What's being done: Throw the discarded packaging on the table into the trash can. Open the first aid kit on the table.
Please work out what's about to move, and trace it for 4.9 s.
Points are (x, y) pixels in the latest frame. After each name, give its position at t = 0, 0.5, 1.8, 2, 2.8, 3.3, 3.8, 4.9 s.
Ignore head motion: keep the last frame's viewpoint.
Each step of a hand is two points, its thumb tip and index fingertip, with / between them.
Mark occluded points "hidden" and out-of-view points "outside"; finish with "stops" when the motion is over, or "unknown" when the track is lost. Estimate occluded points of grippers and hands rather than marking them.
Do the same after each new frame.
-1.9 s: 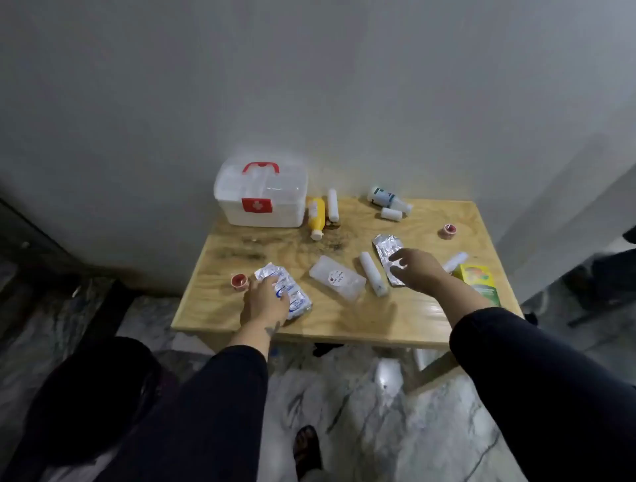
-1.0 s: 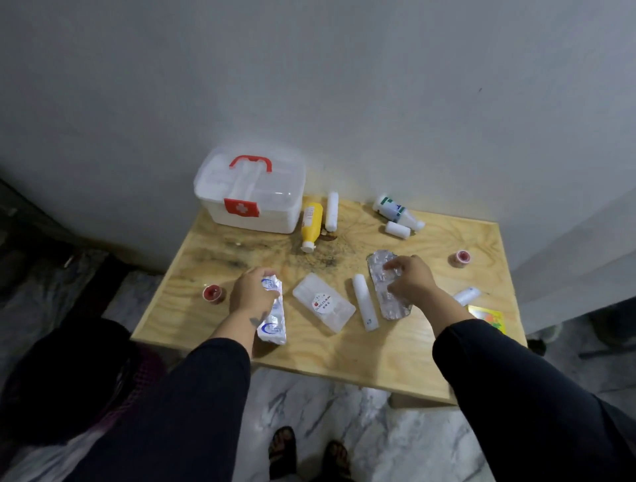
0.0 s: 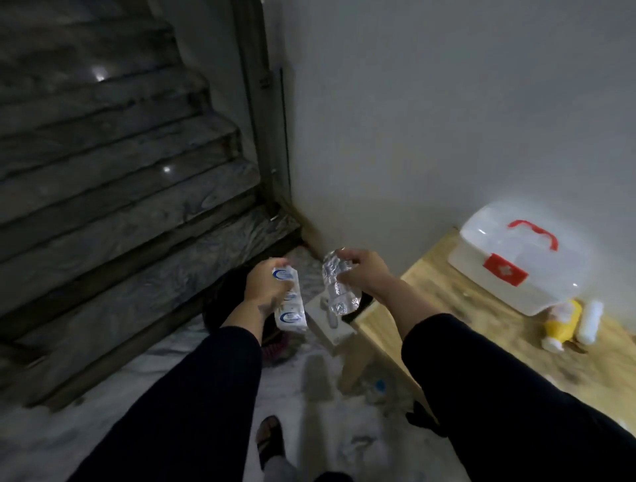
white and blue foil wrapper: (289, 300) (236, 301) hidden hidden hidden hidden hidden hidden
silver foil blister pack: (339, 285) (260, 289) hidden hidden hidden hidden hidden hidden
left hand: (288, 282)/(289, 264) (226, 289)/(232, 278) (275, 223)/(288, 215) (329, 222)/(343, 212) (477, 248)/(511, 217) (469, 243)/(514, 217) (480, 252)/(513, 216) (559, 172)/(579, 154)
right hand: (341, 279)/(338, 254) (263, 283)/(262, 273) (306, 227)/(313, 211) (358, 238)/(372, 219) (507, 269)/(530, 234) (498, 272)/(531, 236) (506, 273)/(512, 248) (532, 279)/(557, 274)

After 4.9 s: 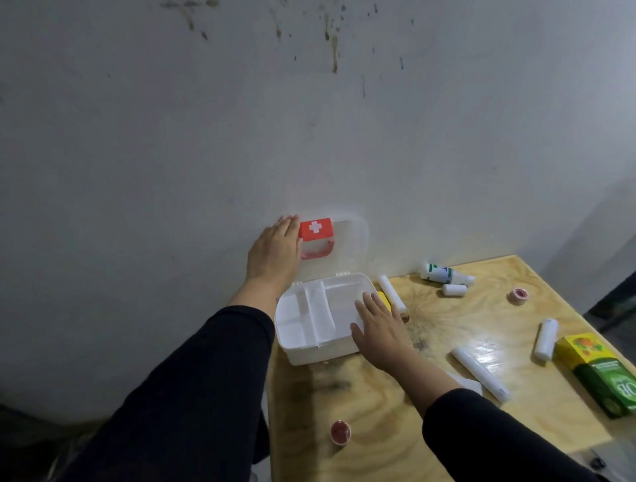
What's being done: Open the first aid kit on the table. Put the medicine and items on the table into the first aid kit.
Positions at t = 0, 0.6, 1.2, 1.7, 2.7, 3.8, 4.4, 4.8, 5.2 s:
green and yellow medicine box: (598, 373) (598, 373) (604, 371) (599, 314) (357, 282) (326, 309) (344, 304) (337, 307) (334, 314)
left hand: (295, 235)/(293, 212) (451, 351)/(444, 323) (567, 392)/(547, 361) (532, 341)/(515, 320) (328, 326)/(298, 304) (323, 335)/(285, 298) (341, 325)/(302, 287) (332, 329)/(281, 291) (331, 328)/(280, 292)
right hand: (352, 319)/(358, 295) (497, 366)/(502, 345) (609, 402)/(618, 384) outside/(635, 311) (378, 284)/(365, 258) (337, 310)/(325, 288) (358, 302)/(344, 282) (348, 312)/(333, 292) (337, 299)/(327, 291)

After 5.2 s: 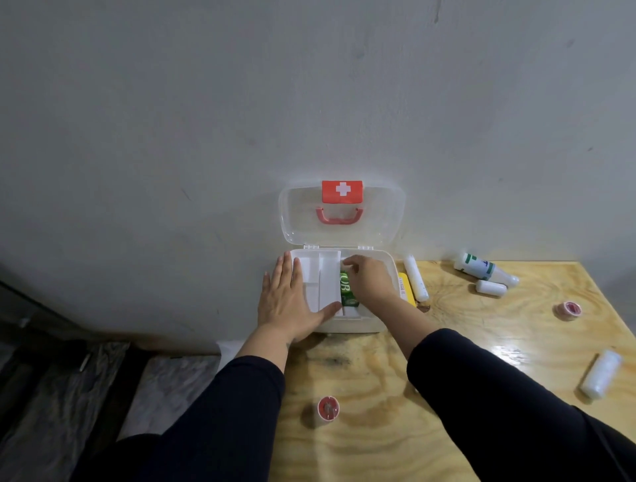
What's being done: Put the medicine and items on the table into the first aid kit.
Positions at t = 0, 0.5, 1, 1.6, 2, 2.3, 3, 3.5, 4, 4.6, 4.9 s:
clear plastic bottle: (435, 387) (435, 387) (437, 378) (444, 311) (374, 271) (353, 281) stops
white bottle with green and blue label: (485, 269) (485, 269) (485, 269) (485, 269) (485, 269) (485, 269) (485, 269) (485, 269) (485, 269) (504, 260) (530, 248)
left hand: (340, 302)/(293, 253) (343, 303)/(301, 254) (344, 300)/(316, 256) (341, 296)/(316, 258) (345, 298)/(315, 257) (340, 295)/(314, 257) (341, 295)/(316, 258) (360, 275)/(349, 242) (466, 280)/(461, 270) (476, 289)/(470, 279) (461, 268)/(458, 259)
right hand: (354, 273)/(345, 262) (359, 270)/(358, 262) (446, 403)/(446, 375) (464, 348)/(464, 308) (391, 287)/(381, 258) (369, 289)/(353, 266) (351, 281)/(355, 261) (432, 270)/(425, 257) (534, 288)/(522, 274) (527, 262)/(522, 254) (525, 230)/(516, 223)

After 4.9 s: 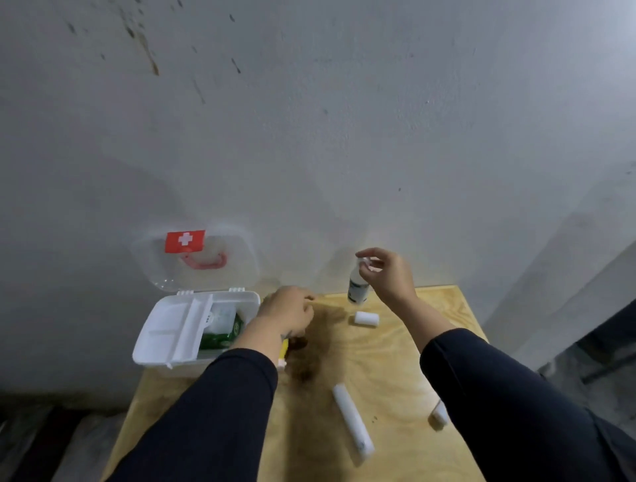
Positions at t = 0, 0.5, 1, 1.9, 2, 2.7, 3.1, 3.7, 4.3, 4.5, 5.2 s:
white bottle with green and blue label: (360, 280) (247, 283) (240, 321) (243, 305) stops
yellow bottle with white cap: (283, 349) (283, 349) (283, 349) (282, 335) (282, 334) (217, 326) (231, 328) (241, 329) stops
long white gauze roll: (353, 420) (353, 420) (353, 420) (353, 420) (353, 420) hidden hidden hidden (343, 385) (324, 337) (307, 303)
left hand: (309, 303)/(315, 294) (224, 342)/(209, 306) (222, 346)/(207, 306) (210, 352)/(202, 310) (211, 352)/(203, 309) (211, 352)/(202, 310) (210, 351)/(201, 309) (211, 353)/(203, 310) (210, 353)/(203, 310) (208, 352)/(203, 310) (198, 354)/(203, 308)
right hand: (362, 263)/(356, 258) (249, 259)/(247, 248) (237, 305)/(235, 294) (281, 339)/(290, 323) (285, 320)/(291, 306) (212, 306)/(213, 292) (223, 309)/(224, 296) (278, 341)/(284, 334) (334, 391)/(336, 366) (315, 346)/(312, 334) (293, 309)/(302, 289)

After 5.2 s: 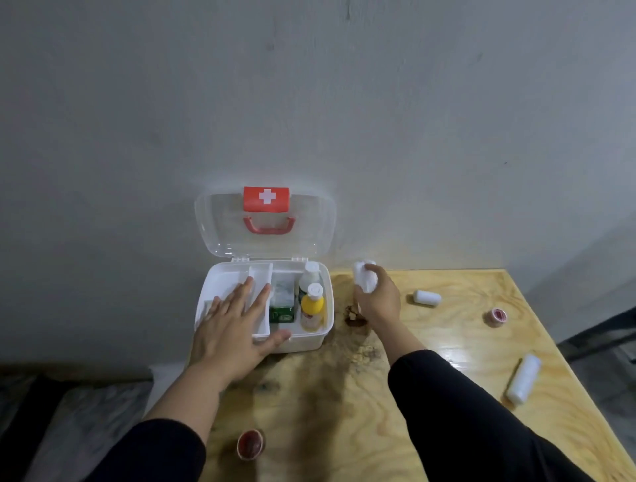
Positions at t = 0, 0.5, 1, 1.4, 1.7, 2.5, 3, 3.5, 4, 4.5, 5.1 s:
long white gauze roll: (370, 279) (369, 243) (284, 277) (279, 297) (289, 322) stops
long white gauze roll: (360, 277) (354, 248) (273, 283) (276, 292) (282, 304) stops
medium white gauze roll: (523, 379) (523, 379) (523, 379) (523, 379) (523, 379) (522, 378) (477, 298) (433, 282) (433, 248) (280, 285) (256, 295)
short white gauze roll: (426, 298) (426, 298) (426, 298) (426, 298) (426, 298) (426, 298) (426, 298) (424, 296) (414, 245) (263, 287) (247, 298)
left hand: (286, 329)/(269, 278) (290, 327)/(270, 277) (271, 332)/(250, 282) (273, 329)/(251, 284) (295, 280)/(287, 259) (432, 334)/(418, 317) (433, 330)/(412, 311) (417, 325)/(398, 308) (384, 281)/(378, 267) (259, 319)/(228, 272) (250, 331)/(210, 274)
right hand: (359, 285)/(366, 264) (352, 242)/(377, 213) (269, 300)/(289, 254) (269, 311)/(281, 261) (310, 269)/(316, 234) (520, 363)/(517, 352) (490, 315)/(458, 302) (421, 295)/(422, 294) (412, 245)/(417, 245) (254, 289)/(268, 282) (264, 287)/(247, 267)

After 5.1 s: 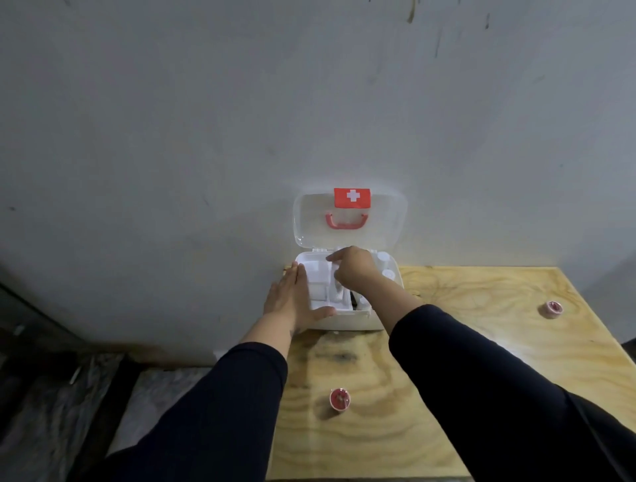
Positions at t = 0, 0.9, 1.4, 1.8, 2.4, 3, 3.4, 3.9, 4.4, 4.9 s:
short white gauze roll: (334, 279) (312, 291) stops
larger red and white tape roll: (340, 400) (340, 399) (415, 338) (532, 297) (555, 299) (537, 265) (441, 243) (326, 251) (314, 251) (317, 272)
small red and white tape roll: (553, 309) (553, 309) (553, 309) hidden hidden (535, 273) (439, 254) (326, 262) (307, 266) (306, 264)
left hand: (336, 306)/(299, 260) (333, 306)/(302, 270) (382, 285)/(374, 274) (486, 292)/(474, 276) (541, 307)/(521, 296) (512, 285)/(494, 273) (415, 284)/(401, 260) (337, 312)/(307, 267) (330, 309)/(302, 264) (332, 309)/(301, 263)
right hand: (347, 271)/(329, 256) (331, 407)/(330, 381) (411, 341)/(406, 329) (531, 297)/(523, 287) (556, 301)/(546, 291) (539, 270)/(526, 259) (437, 254)/(432, 235) (321, 265)/(321, 250) (306, 263)/(309, 246) (318, 278)/(312, 263)

